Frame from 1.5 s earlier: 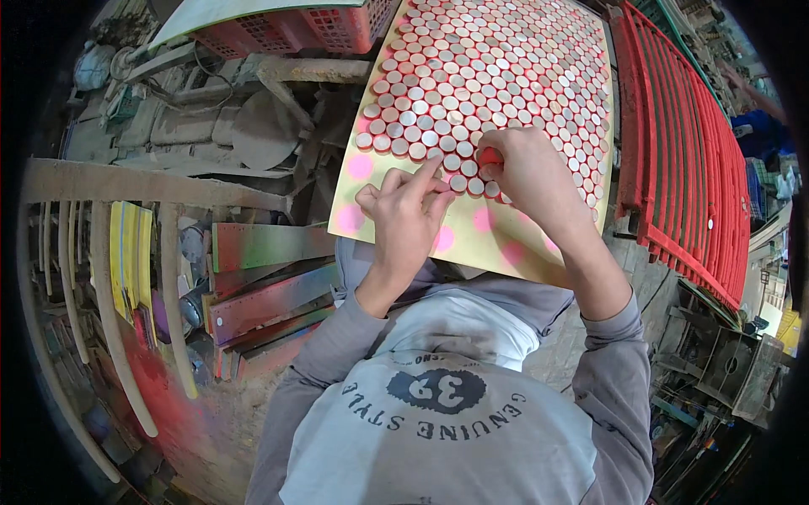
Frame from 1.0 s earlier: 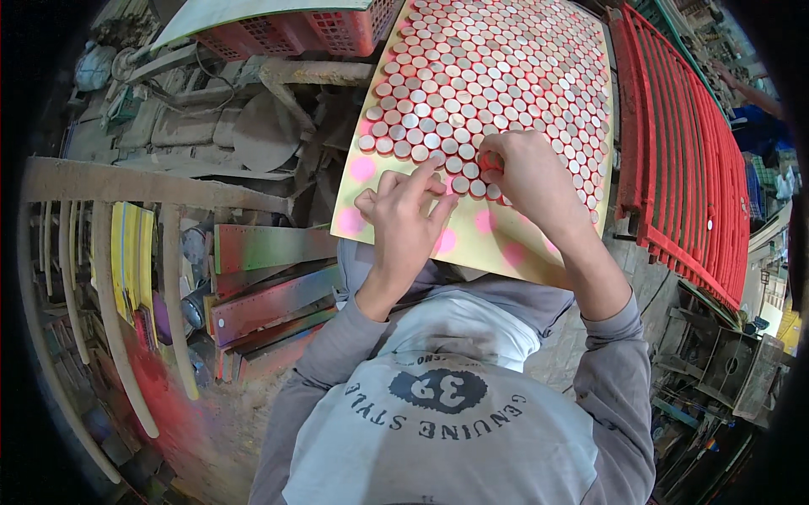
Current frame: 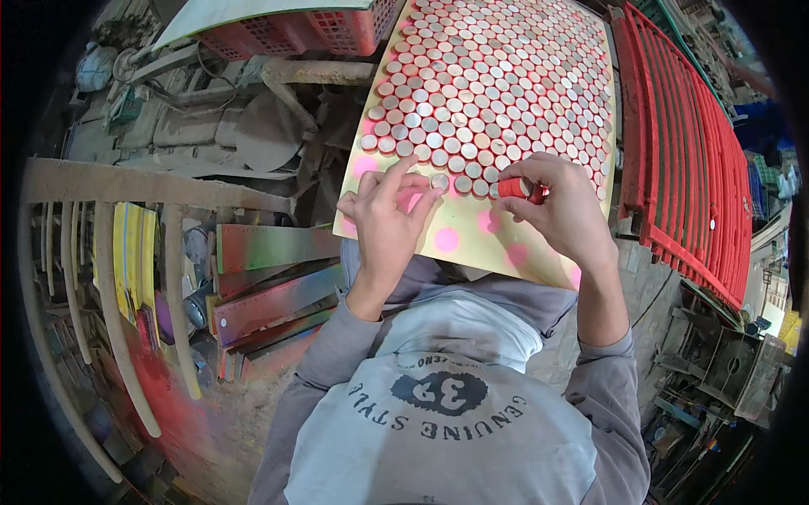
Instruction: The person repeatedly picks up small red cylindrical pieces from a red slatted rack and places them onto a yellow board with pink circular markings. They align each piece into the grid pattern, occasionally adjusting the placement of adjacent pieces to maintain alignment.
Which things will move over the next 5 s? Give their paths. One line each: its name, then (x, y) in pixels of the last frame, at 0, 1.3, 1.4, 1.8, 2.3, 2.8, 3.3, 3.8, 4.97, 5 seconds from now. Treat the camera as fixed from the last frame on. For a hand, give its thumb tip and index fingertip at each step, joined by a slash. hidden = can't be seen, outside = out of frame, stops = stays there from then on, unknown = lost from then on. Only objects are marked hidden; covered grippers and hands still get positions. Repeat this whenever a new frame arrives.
small red cylinder with pale ends: (440, 183) (421, 190) (417, 191) (419, 181) (431, 173) (425, 174) stops
short stack of red cylinders: (516, 188) (441, 183) (444, 178) (477, 160) (477, 159) (417, 172) (460, 160) (413, 182) hidden hidden
left hand: (437, 194)/(416, 159) (424, 208)/(404, 153) (424, 201)/(408, 155) (415, 198)/(405, 169) (424, 185)/(395, 138) (413, 196)/(379, 147) (418, 183)/(388, 139) (406, 203)/(385, 163) (393, 177)/(375, 146) (393, 177)/(375, 146)
right hand: (506, 205)/(506, 182) (436, 200)/(429, 178) (443, 193)/(437, 172) (468, 178)/(467, 161) (473, 172)/(464, 150) (421, 178)/(418, 167) (460, 173)/(449, 152) (416, 190)/(411, 174) (433, 155)/(431, 147) (430, 155)/(428, 145)

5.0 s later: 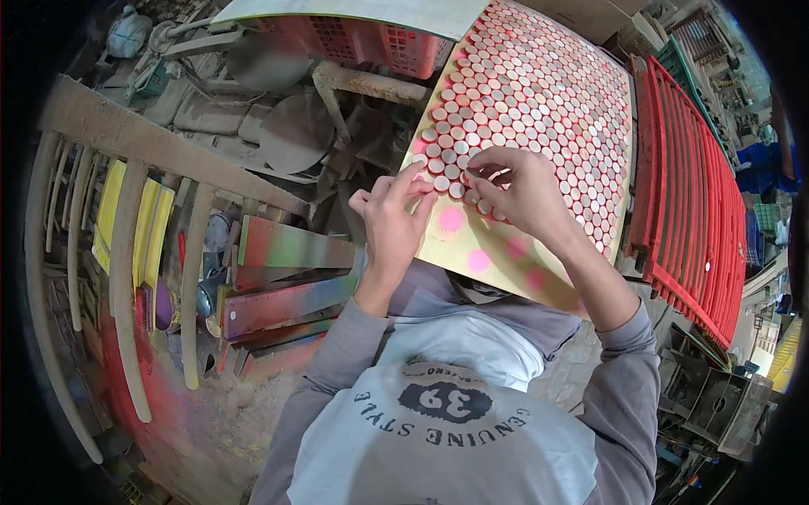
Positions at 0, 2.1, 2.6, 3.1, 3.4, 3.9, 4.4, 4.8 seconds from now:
left hand: (433, 197)/(422, 165) (398, 206)/(386, 184) (409, 184)/(399, 162) (410, 174)/(400, 154) (403, 164)/(389, 146) (352, 172)/(344, 156) (351, 180)/(346, 163) (475, 247)/(472, 214)

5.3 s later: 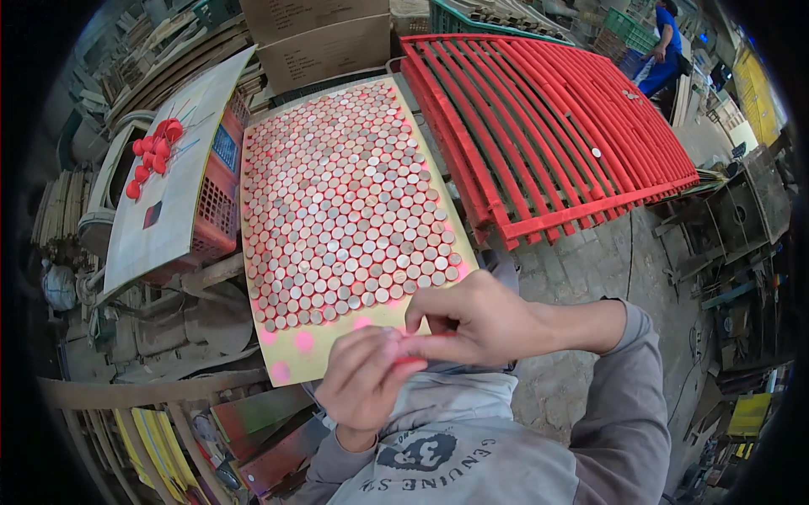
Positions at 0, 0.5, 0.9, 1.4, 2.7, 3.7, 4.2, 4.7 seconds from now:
small red cylinder with pale ends: hidden (432, 308) (398, 240) (376, 212) (363, 236) stops
small red cylinder with pale ends: hidden (433, 325) hidden hidden (395, 219) (385, 225) stops
small red cylinder with pale ends: hidden (356, 337) (342, 349) (328, 360) (338, 355) (379, 382) (374, 391) (358, 381)
small red cylinder with pale ends: hidden (363, 329) (348, 342) (333, 353) (344, 348) (390, 378) (384, 387) (370, 378)
small red cylinder with pale ends: hidden (372, 318) (357, 330) (341, 340) (353, 336) (407, 373) (402, 380) (387, 371)
small red cylinder with pale ends: hidden (365, 324) (350, 336) (334, 346) (346, 342) (393, 374) (387, 384) (372, 375)
left hand: (425, 359)/(399, 336) (360, 333)/(358, 313) (344, 344)/(345, 325) (332, 354)/(328, 337) (350, 354)/(340, 332) (402, 382)/(402, 366) (396, 392)/(395, 378) (383, 388)/(383, 366)
right hand: (409, 347)/(418, 330) (434, 278)/(415, 310) (397, 243)/(394, 244) (383, 221)/(384, 205) (393, 233)/(395, 214) (415, 385)/(392, 362) (409, 392)/(383, 370) (394, 389)/(380, 364)

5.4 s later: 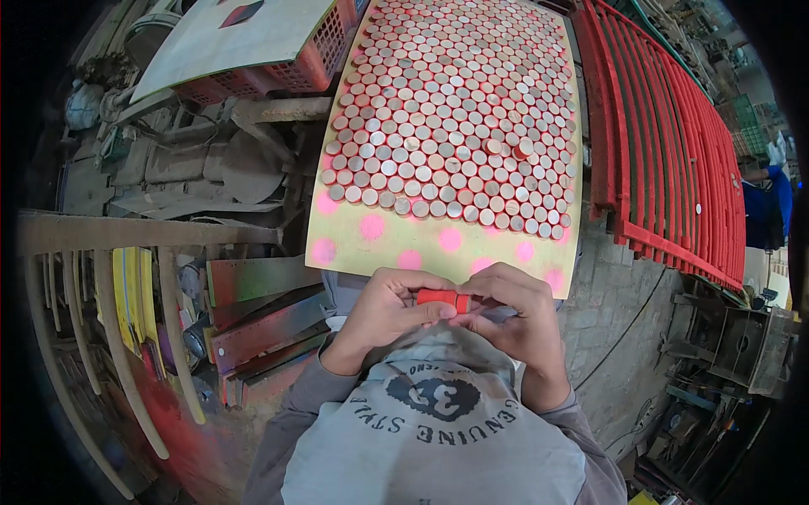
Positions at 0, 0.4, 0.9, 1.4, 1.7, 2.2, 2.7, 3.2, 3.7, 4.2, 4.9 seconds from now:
small red cylinder with pale ends: (423, 298) (408, 294) (343, 262) (325, 256) (339, 257) (351, 295) (364, 284) (373, 291) (334, 240) (327, 209) (331, 200)
small red cylinder with pale ends: (439, 299) (423, 293) (353, 252) (331, 244) (351, 251) (359, 294) (374, 287) (386, 293) (391, 235) (365, 218) (364, 233)
small red cylinder with pale ends: (465, 303) (454, 294) (448, 273) (443, 256) (436, 252) (424, 245) (424, 245) (424, 245) hidden hidden hidden
small red cylinder with pale ends: (454, 302) (442, 293) (397, 248) (386, 241) stops
left hand: (450, 313)/(456, 293) (432, 296)/(442, 281) (354, 265)/(349, 234) (337, 259)/(326, 229) (349, 269)/(341, 240) (354, 301)/(363, 279) (368, 298)/(375, 273) (377, 298)/(382, 272) (344, 249)/(327, 228) (330, 219)/(294, 187) (334, 211)/(299, 177)
right hand: (459, 320)/(458, 289) (447, 304)/(443, 276) (404, 259)/(402, 237) (438, 269)/(446, 243) (403, 274)/(407, 242) (362, 305)/(354, 283) (372, 303)/(368, 276) (382, 308)/(379, 285) (392, 246)/(390, 227) (361, 233)/(365, 211) (360, 248)/(361, 226)

